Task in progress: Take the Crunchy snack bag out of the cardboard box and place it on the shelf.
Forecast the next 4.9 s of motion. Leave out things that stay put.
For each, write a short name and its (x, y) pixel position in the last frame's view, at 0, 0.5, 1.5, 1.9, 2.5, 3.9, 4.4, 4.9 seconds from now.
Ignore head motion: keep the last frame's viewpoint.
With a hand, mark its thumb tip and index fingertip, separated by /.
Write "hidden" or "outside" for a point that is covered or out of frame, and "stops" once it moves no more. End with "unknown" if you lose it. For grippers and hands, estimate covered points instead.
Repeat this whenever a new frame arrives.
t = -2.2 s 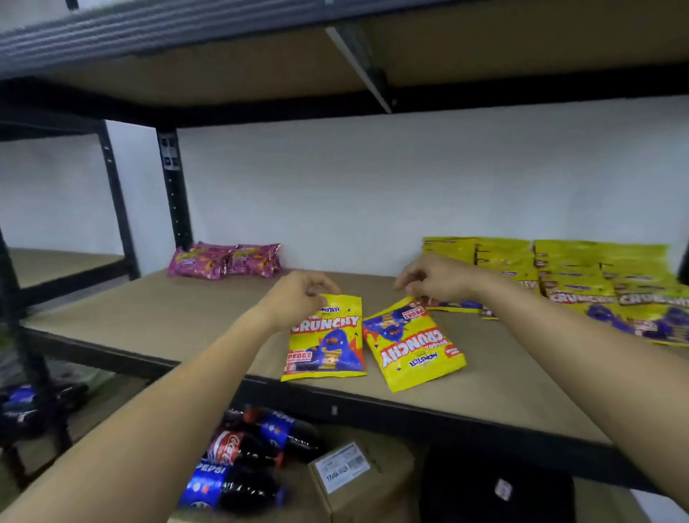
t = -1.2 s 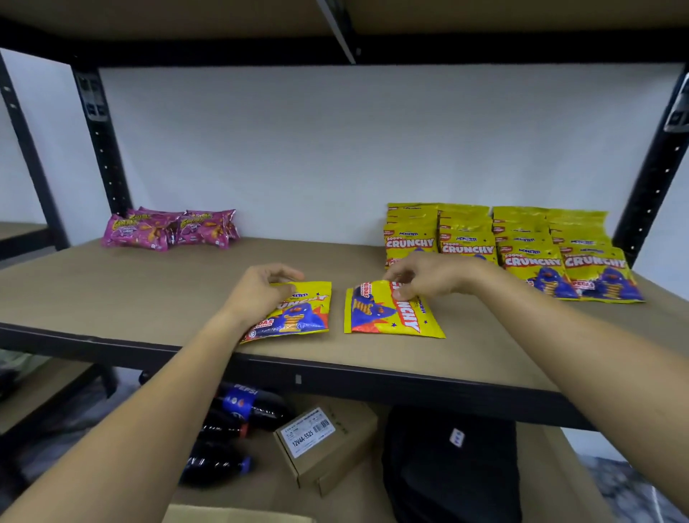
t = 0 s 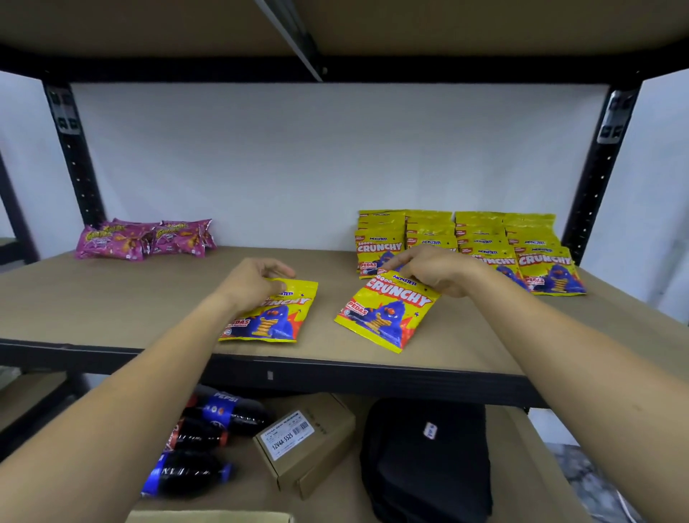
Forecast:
yellow Crunchy snack bag: (272, 313) (314, 289) (377, 260) (376, 266) (383, 270) (383, 266) (385, 267) (381, 262)
yellow Crunchy snack bag: (388, 308) (410, 279) (434, 261) (431, 266) (426, 269) (423, 265) (423, 266) (432, 244)
left hand: (281, 286)/(293, 277) (320, 248)/(329, 239) (384, 224)/(393, 219) (385, 235)/(389, 225) (395, 276)/(394, 244) (394, 268)/(393, 242) (394, 271)/(394, 243) (369, 266)/(373, 245)
right hand: (399, 272)/(382, 271) (401, 231)/(390, 229) (437, 219)/(425, 223) (433, 228)/(422, 230) (433, 280)/(419, 248) (429, 276)/(420, 242) (426, 275)/(418, 245) (400, 272)/(397, 249)

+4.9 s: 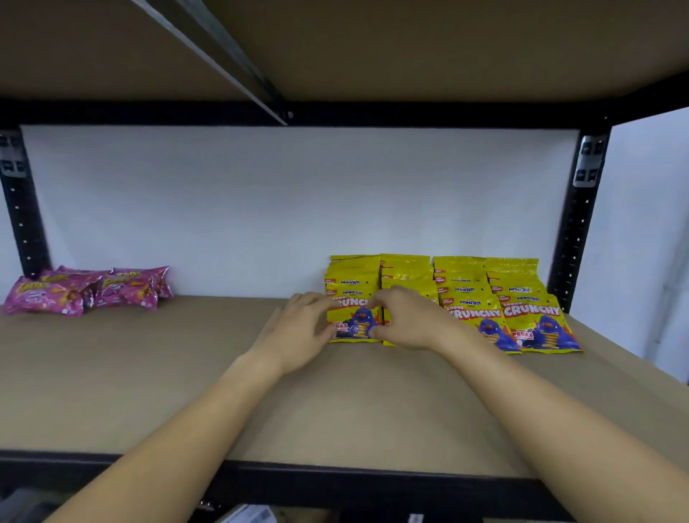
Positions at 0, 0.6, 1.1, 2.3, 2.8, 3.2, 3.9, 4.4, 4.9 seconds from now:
yellow Crunchy snack bag: (409, 293) (411, 310) (411, 310) (411, 310) (411, 310) (411, 310) (411, 310) hidden hidden
yellow Crunchy snack bag: hidden hidden outside outside outside outside outside (118, 439) (277, 332)
yellow Crunchy snack bag: hidden hidden outside outside outside outside outside outside (334, 349)
left hand: (334, 324)/(340, 298) (17, 431)/(46, 402) outside outside outside outside outside (52, 405)/(52, 403) (244, 287)/(240, 290)
right hand: (370, 331)/(367, 303) (39, 456)/(58, 413) outside outside outside outside outside (186, 422)/(169, 417) (359, 300)/(349, 297)

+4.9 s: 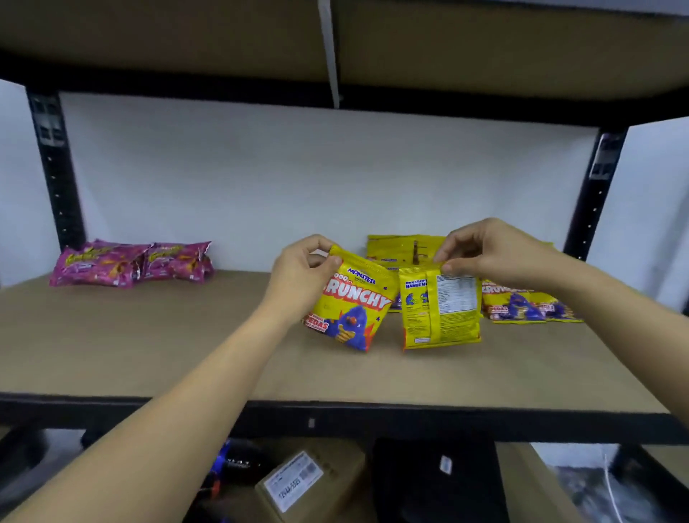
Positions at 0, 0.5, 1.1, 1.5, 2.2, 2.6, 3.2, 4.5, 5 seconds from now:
yellow Crunchy snack bag: (352, 299) (398, 292) (398, 294) (401, 296) (405, 293) (396, 289) stops
yellow Crunchy snack bag: (440, 306) (462, 294) (456, 296) stops
left hand: (337, 257)/(338, 259) (380, 263)/(382, 264) (393, 267)/(379, 249) (415, 312)/(413, 275) (417, 303)/(411, 268) (317, 317)/(319, 299) outside outside outside
right hand: (442, 269)/(436, 266) (467, 264)/(462, 262) (459, 269)/(455, 260) (448, 309)/(437, 281) (447, 297)/(441, 275) (337, 322)/(330, 304) outside outside outside

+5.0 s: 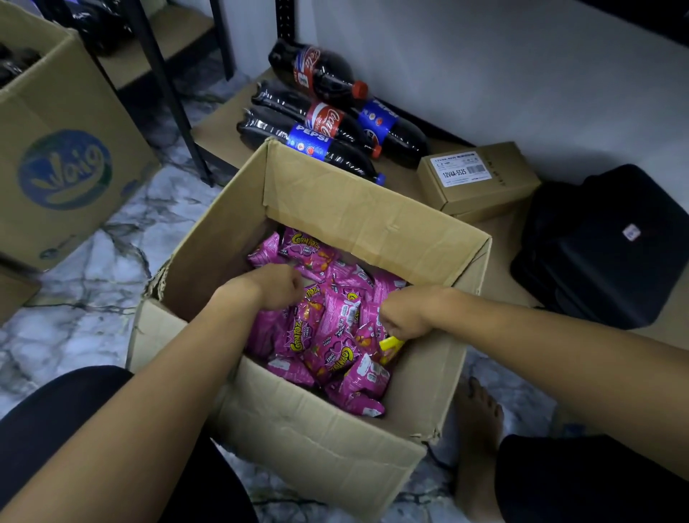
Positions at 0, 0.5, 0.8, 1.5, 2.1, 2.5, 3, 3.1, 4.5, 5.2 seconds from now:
yellow Crunchy snack bag: (390, 347) (410, 257) (535, 113) hidden outside outside outside outside outside outside
left hand: (302, 288)/(295, 296) (333, 182)/(350, 181) outside outside outside outside outside outside outside outside
right hand: (394, 326)/(401, 330) (402, 224)/(395, 228) (509, 66)/(485, 66) unknown

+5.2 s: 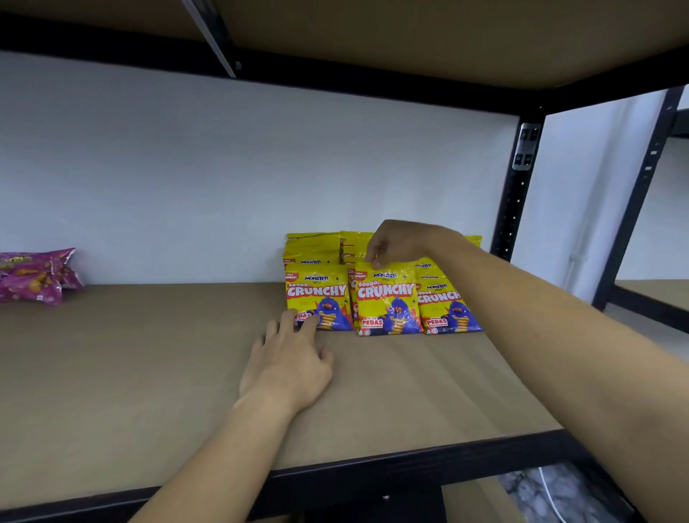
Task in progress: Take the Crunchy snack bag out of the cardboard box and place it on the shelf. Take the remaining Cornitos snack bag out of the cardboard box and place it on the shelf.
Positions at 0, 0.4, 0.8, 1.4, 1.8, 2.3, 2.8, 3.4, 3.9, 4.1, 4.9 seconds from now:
left hand: (326, 340)/(317, 307) (325, 339)/(318, 304) (330, 331)/(327, 290) (326, 313)/(328, 288) (326, 308)/(325, 279) (180, 332)/(190, 289) outside outside outside outside outside
right hand: (374, 266)/(368, 262) (372, 261)/(367, 258) (376, 326)/(364, 291) (375, 321)/(362, 288) (379, 314)/(368, 285) (216, 347)/(217, 316) outside outside outside outside outside

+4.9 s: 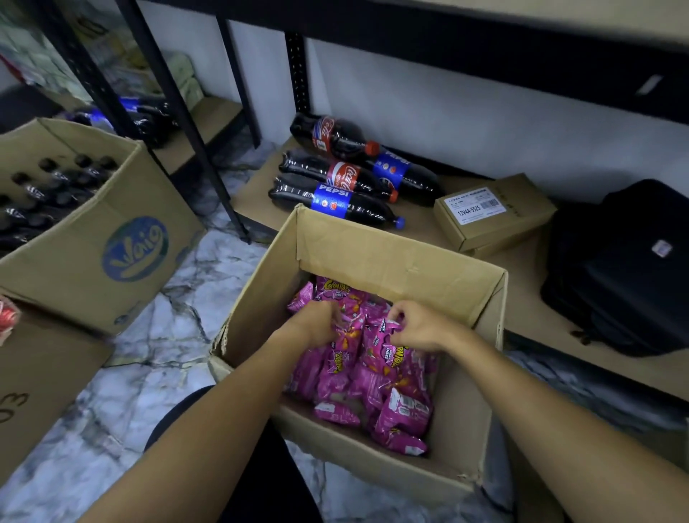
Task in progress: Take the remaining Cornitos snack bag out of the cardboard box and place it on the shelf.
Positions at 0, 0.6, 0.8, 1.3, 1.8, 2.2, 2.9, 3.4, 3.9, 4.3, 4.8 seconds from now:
pink Cornitos snack bag: (342, 343) (314, 228) (279, 128) outside outside outside outside outside outside outside outside
pink Cornitos snack bag: (384, 354) (397, 229) (407, 123) outside outside outside outside outside outside outside outside
left hand: (332, 335)/(335, 324) (321, 197)/(323, 197) (311, 99)/(315, 84) outside outside outside outside outside outside outside outside
right hand: (390, 339)/(389, 324) (388, 205)/(391, 188) (385, 120)/(391, 76) outside outside outside outside outside outside outside outside

